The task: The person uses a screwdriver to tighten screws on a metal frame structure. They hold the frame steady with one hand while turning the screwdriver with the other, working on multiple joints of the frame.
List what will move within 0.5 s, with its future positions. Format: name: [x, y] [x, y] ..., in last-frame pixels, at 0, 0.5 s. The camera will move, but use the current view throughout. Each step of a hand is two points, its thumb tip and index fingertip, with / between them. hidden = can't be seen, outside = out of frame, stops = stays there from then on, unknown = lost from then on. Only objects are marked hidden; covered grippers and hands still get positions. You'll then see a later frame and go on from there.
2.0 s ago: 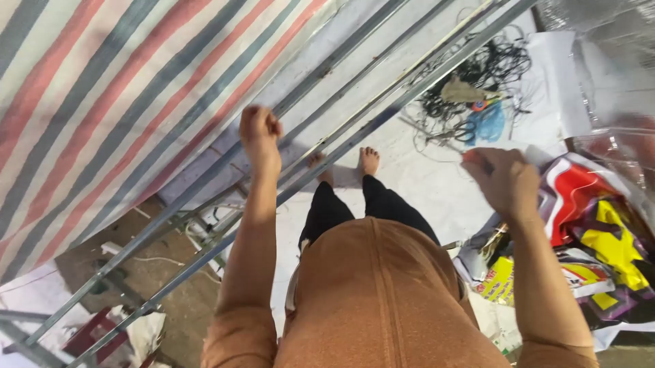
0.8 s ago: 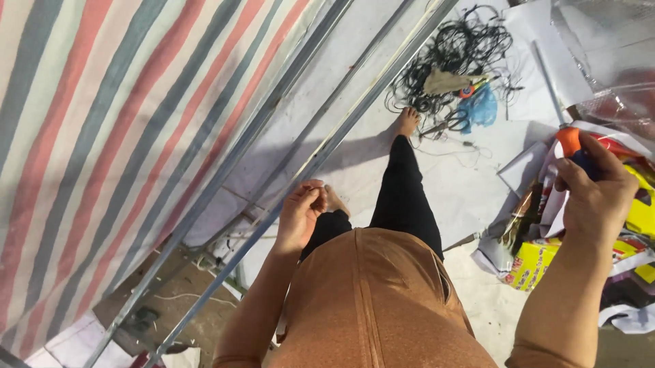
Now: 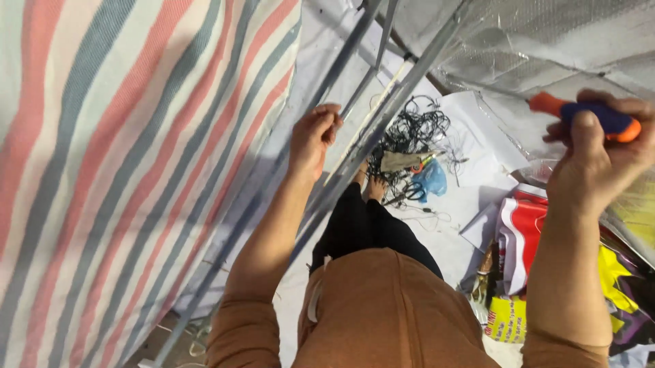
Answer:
screwdriver with orange and blue handle: [540, 102] outside
left hand: [331, 117]/[339, 110] outside
right hand: [585, 112]/[612, 109] outside

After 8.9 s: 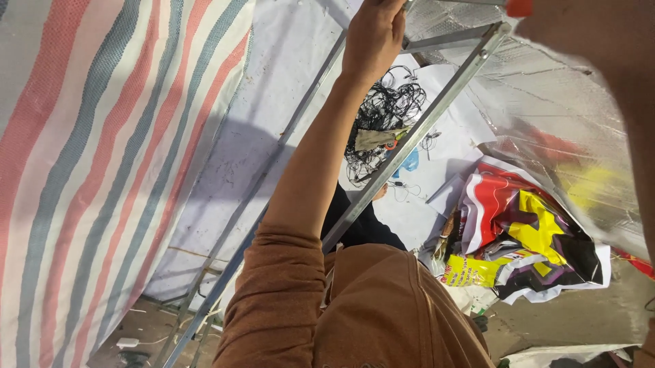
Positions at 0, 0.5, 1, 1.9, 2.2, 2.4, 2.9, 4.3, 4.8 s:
screwdriver with orange and blue handle: hidden hidden [487, 24] [532, 16] [474, 29] [514, 18] [503, 29] [529, 21] [505, 13]
left hand: [393, 12]/outside [392, 20]/[402, 11] [402, 20]/outside [409, 22]/outside [407, 23]/outside [408, 23]/outside [407, 23]/outside [416, 23]/[421, 0] [410, 27]/[415, 0]

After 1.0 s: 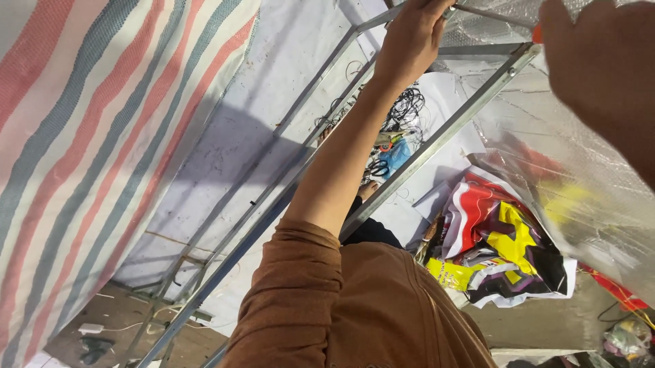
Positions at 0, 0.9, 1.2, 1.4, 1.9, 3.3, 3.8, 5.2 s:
screwdriver with orange and blue handle: [535, 33] [565, 32] [525, 36] [554, 32] [544, 40] [568, 36] [556, 25] [539, 39]
left hand: [439, 20]/outside [446, 23]/[461, 1] [443, 23]/outside [444, 24]/outside [443, 24]/outside [451, 25]/[462, 2] [445, 28]/[455, 1] [443, 30]/[460, 6]
right hand: [592, 32]/[571, 10] [574, 57]/[570, 12] [550, 31]/[558, 33] [559, 58]/[565, 8] [557, 63]/[553, 16] [580, 66]/[567, 14] [576, 15]/[568, 24] [577, 23]/[567, 18]

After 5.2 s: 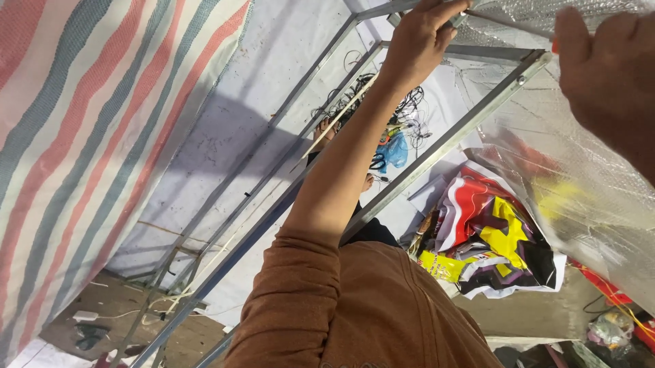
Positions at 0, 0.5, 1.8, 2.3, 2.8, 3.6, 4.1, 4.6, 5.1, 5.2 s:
screwdriver with orange and blue handle: [553, 43] [575, 54] [554, 58] [630, 94] [620, 111] [642, 58] outside outside outside outside
left hand: [451, 25]/outside [459, 26]/outside [455, 19]/[465, 1] [452, 53]/[468, 45] [503, 77]/[501, 71] [513, 65]/[498, 83] [511, 60]/[497, 78] [512, 55]/[517, 35] [513, 60]/[526, 47] [509, 61]/[525, 46]
right hand: [594, 29]/[583, 22] [588, 66]/[581, 34] [563, 73]/[563, 44] [640, 108]/[623, 63] [624, 122]/[634, 112] outside/[648, 48] outside outside outside outside

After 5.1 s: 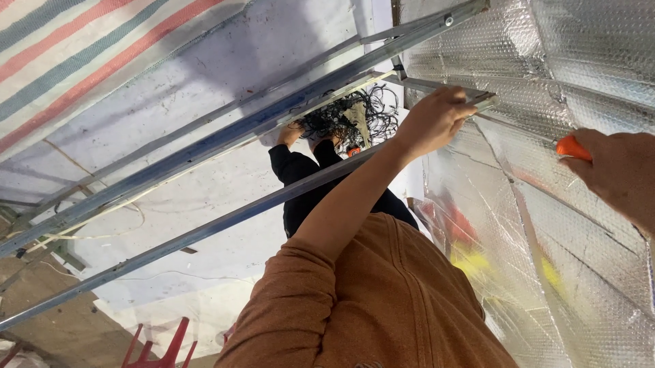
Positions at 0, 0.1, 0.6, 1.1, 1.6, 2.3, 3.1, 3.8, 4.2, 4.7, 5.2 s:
screwdriver with orange and blue handle: [564, 147] [563, 146] [566, 144] [562, 149] [561, 153] [557, 154] [573, 177] [504, 102] [509, 99] [512, 89] [512, 83]
left hand: [464, 115]/[476, 109] [461, 115]/[475, 108] [460, 119]/[476, 108] [461, 116]/[477, 106] [463, 115]/[474, 109] [466, 111]/[480, 105] [498, 95]/[479, 97] [427, 15]/outside [447, 9]/[416, 34] outside/[407, 26] [445, 7]/[411, 30]
right hand: [558, 158]/[578, 155] [558, 162]/[561, 157] [581, 155]/[578, 145] [579, 159]/[572, 143] [567, 162]/[585, 154] [564, 169]/[572, 150] [575, 190]/[591, 178] [507, 111]/[516, 103] [510, 113]/[522, 99] [515, 100]/[526, 89] [517, 90]/[526, 79]

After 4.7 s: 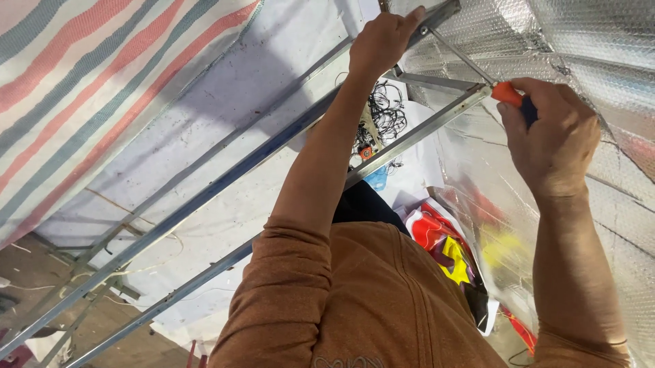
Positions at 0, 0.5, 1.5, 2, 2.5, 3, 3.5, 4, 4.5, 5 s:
screwdriver with orange and blue handle: [499, 91] [497, 85] [506, 75] [505, 74] [461, 34] [502, 72] [505, 60] [492, 79] [493, 69] [484, 67]
left hand: [423, 9]/[391, 43] [424, 20]/[395, 46] [424, 24]/[397, 45] [424, 31]/[403, 50] [422, 38]/[411, 42] [416, 31]/[411, 48] [417, 41]/[408, 56] [438, 49]/[409, 64] [434, 51]/[407, 51] [433, 49]/[407, 52]
right hand: [504, 100]/[512, 89] [504, 92]/[511, 80] [515, 84]/[519, 72] [516, 79]/[517, 73] [507, 38]/[497, 38] [516, 88]/[516, 59] [512, 75]/[497, 54] [506, 86]/[506, 70] [516, 78]/[515, 64] [503, 72]/[508, 49]

